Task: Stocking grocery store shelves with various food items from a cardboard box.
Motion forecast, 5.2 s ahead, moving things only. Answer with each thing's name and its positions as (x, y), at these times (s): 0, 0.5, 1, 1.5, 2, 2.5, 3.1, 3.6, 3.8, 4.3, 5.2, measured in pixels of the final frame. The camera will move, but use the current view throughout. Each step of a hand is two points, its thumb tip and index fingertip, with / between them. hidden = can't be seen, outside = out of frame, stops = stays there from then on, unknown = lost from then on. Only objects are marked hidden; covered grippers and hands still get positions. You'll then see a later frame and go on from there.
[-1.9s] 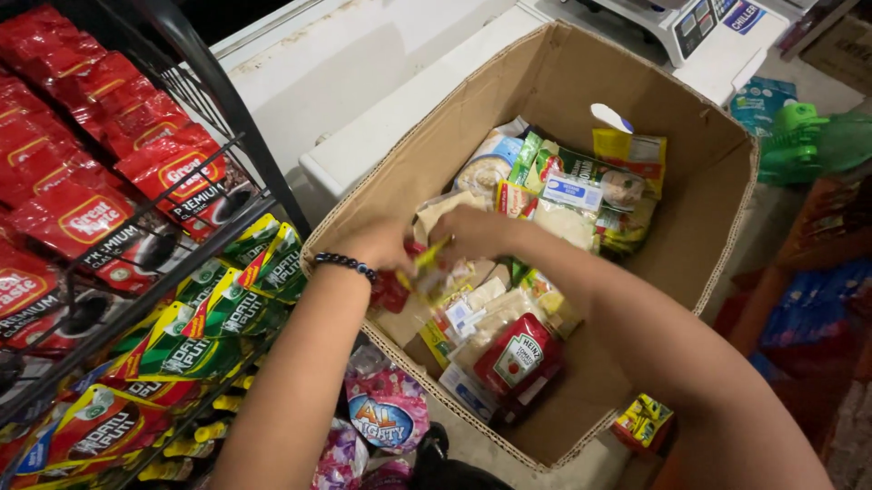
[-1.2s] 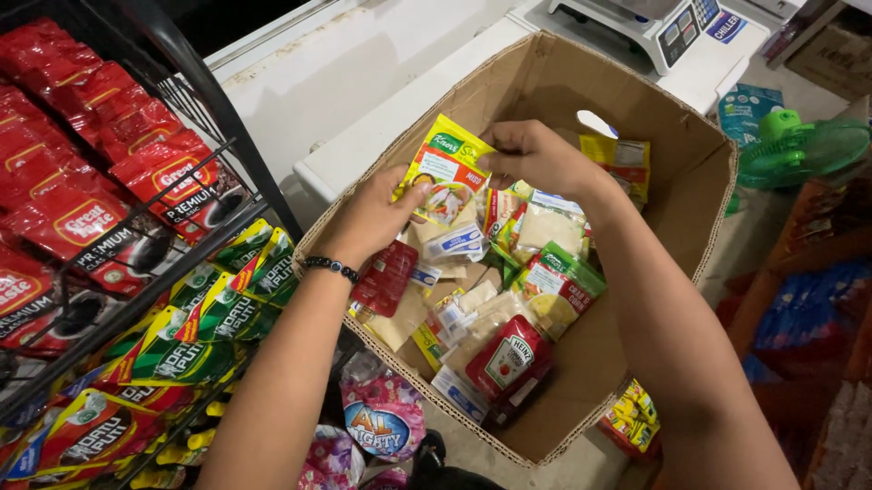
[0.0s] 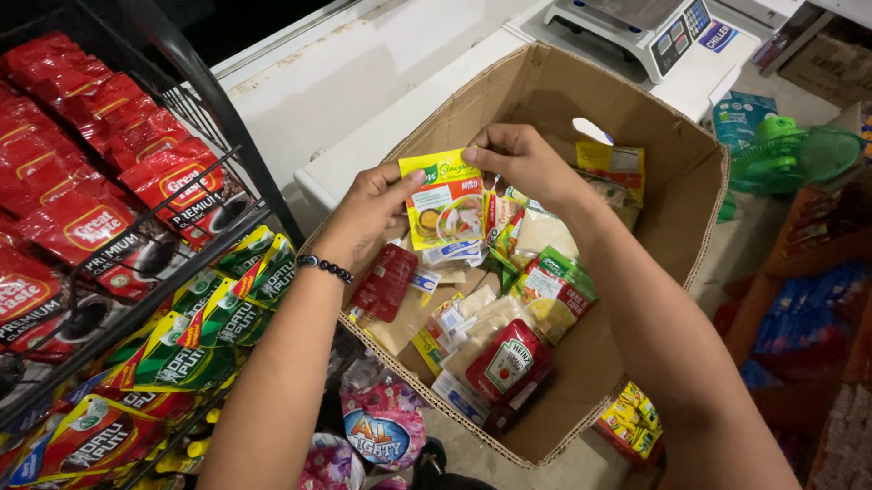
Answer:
yellow Knorr Sinigang sachet: (444, 199) (432, 191) (435, 164) (430, 159) (431, 160) (433, 160) (435, 161) (425, 171) (426, 161) (399, 192) outside
left hand: (421, 176)/(430, 184) (405, 166)/(414, 171) (427, 185)/(432, 173) (426, 187)/(429, 172) (426, 188)/(429, 173) (428, 189)/(430, 179) (429, 175)/(434, 170) (429, 165)/(434, 158) (428, 156)/(432, 154) (377, 196)/(394, 213) outside
right hand: (467, 153)/(469, 162) (456, 166)/(459, 171) (456, 188)/(449, 179) (456, 198)/(455, 196) (453, 198)/(456, 193) (450, 204)/(454, 199) (444, 180)/(443, 184) (431, 198)/(438, 206) (438, 177)/(441, 200) (417, 180)/(400, 187) outside

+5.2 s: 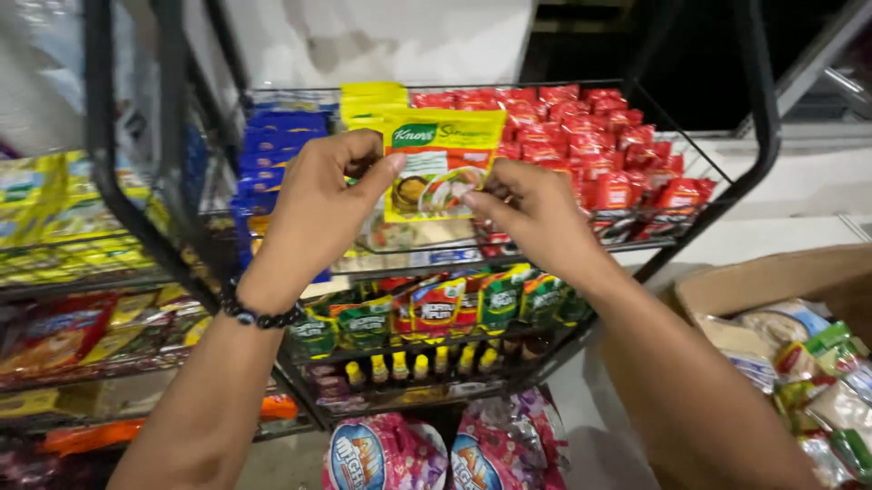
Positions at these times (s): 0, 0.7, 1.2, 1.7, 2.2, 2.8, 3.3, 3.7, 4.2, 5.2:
yellow Knorr Sinigang sachet: (439, 165) (388, 218) (390, 232) (388, 232) (388, 229) (386, 215) (384, 222) (386, 220) (386, 218) (476, 234)
left hand: (401, 162)/(383, 168) (356, 201)/(345, 177) (349, 196)/(344, 185) (351, 207)/(343, 191) (360, 208)/(345, 173) (362, 199)/(350, 162) (364, 242)/(350, 165) (365, 242)/(350, 163) (364, 243)/(358, 168) (696, 371)/(701, 358)
right hand: (474, 202)/(485, 196) (418, 226)/(422, 224) (418, 236)/(433, 236) (406, 242)/(433, 222) (401, 255)/(420, 238) (402, 234)/(421, 207) (394, 263)/(427, 213) (396, 262)/(429, 214) (393, 256)/(419, 211) outside

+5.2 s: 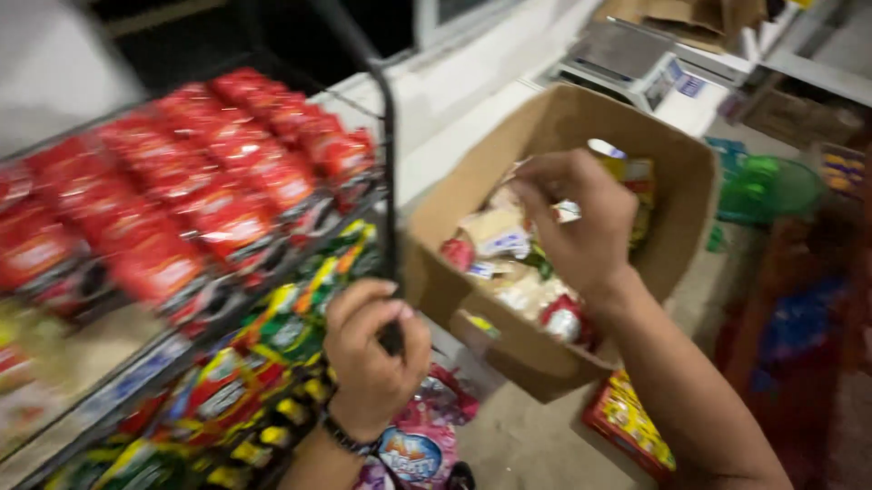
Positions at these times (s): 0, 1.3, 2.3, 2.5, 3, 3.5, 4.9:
yellow Knorr Sinigang sachet: hidden (504, 287) (508, 288) (502, 297) (509, 207) (496, 164) (272, 258)
left hand: (407, 309)/(393, 304) (488, 253)/(483, 255) (487, 251)/(481, 248) (482, 249)/(480, 246) (502, 219)/(475, 200) (485, 207)/(478, 203) (237, 294)/(225, 300)
right hand: (513, 190)/(519, 174) (502, 276)/(485, 280) (504, 293)/(496, 293) (503, 307)/(505, 300) (506, 214)/(499, 219) (510, 167)/(499, 176) (342, 253)/(347, 245)

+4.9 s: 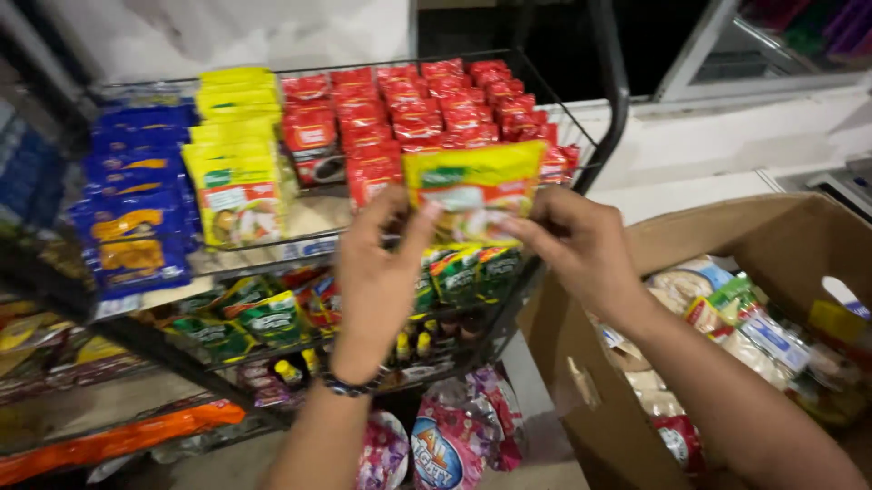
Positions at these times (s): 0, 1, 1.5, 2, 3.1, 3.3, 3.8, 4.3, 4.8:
yellow Knorr Sinigang sachet: (473, 195) (226, 203) (252, 210) (252, 215) (281, 189) hidden hidden hidden hidden
left hand: (430, 208)/(418, 209) (184, 201)/(181, 201) (214, 201)/(200, 188) (209, 193)/(207, 183) (531, 242)/(525, 215) (638, 284)/(634, 260) (718, 319)/(705, 297) (660, 323)/(656, 315) (596, 338)/(591, 335)
right hand: (511, 229)/(518, 225) (285, 205)/(288, 199) (304, 217)/(309, 206) (298, 225)/(308, 217) (611, 194)/(632, 180) (693, 253)/(710, 241) (746, 323)/(747, 318) (706, 342)/(702, 339) (638, 359)/(618, 348)

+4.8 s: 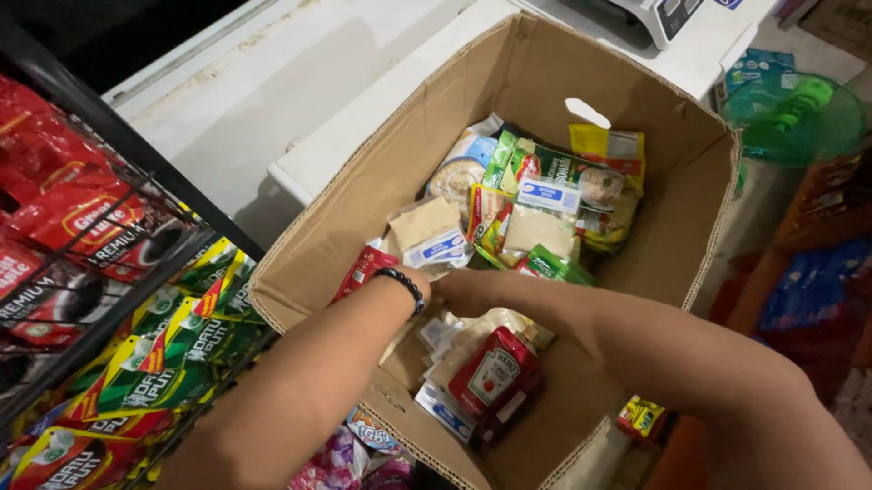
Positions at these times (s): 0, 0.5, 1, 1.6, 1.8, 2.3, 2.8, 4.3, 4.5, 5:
yellow Knorr Sinigang sachet: hidden hidden hidden (420, 305) (421, 268) (440, 175) (440, 176) outside hidden hidden
left hand: (410, 300)/(409, 295) (404, 299)/(404, 292) (414, 289)/(413, 284) (412, 261)/(417, 257) (408, 220)/(407, 214) (452, 207)/(421, 144) (432, 182)/(425, 163) outside outside outside
right hand: (445, 309)/(426, 307) (438, 310)/(427, 308) (441, 311)/(427, 314) (437, 297)/(421, 289) (448, 272)/(418, 257) (482, 167)/(469, 140) (470, 146)/(477, 165) (83, 365)/(95, 356) outside outside

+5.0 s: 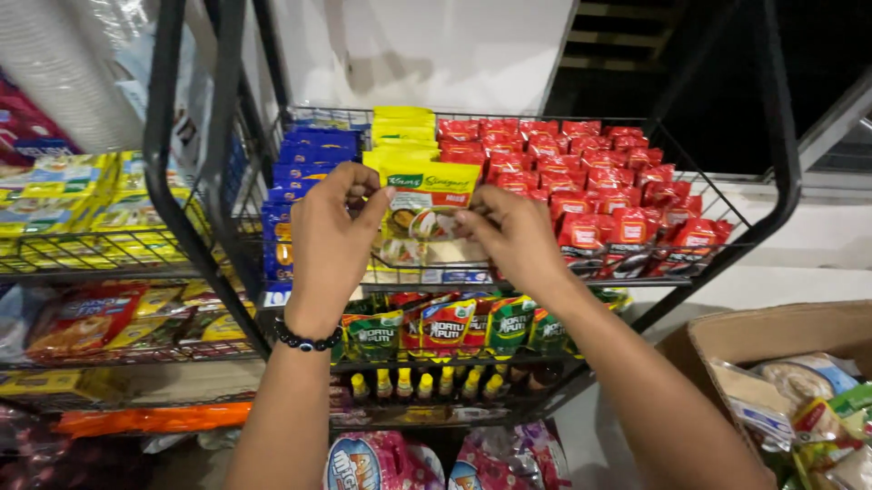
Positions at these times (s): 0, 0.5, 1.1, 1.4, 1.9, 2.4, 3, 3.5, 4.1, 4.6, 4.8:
yellow Knorr Sinigang sachet: (426, 203) (396, 230) (399, 238) (397, 238) (398, 237) (429, 214) hidden hidden hidden hidden hidden
left hand: (391, 191)/(375, 188) (366, 217)/(355, 216) (361, 216)/(353, 204) (371, 215)/(351, 200) (379, 188)/(361, 183) (465, 183)/(462, 167) (809, 366)/(816, 346) (765, 369)/(755, 372) (758, 368)/(749, 370) (752, 378)/(746, 377) (769, 385)/(766, 384)
right hand: (461, 216)/(468, 213) (428, 235)/(440, 240) (422, 245)/(441, 250) (420, 245)/(444, 251) (426, 246)/(441, 245) (615, 216)/(615, 192) (841, 391)/(835, 383) (841, 421)/(825, 413) outside/(861, 392) (857, 412)/(826, 397) (823, 423)/(794, 407)

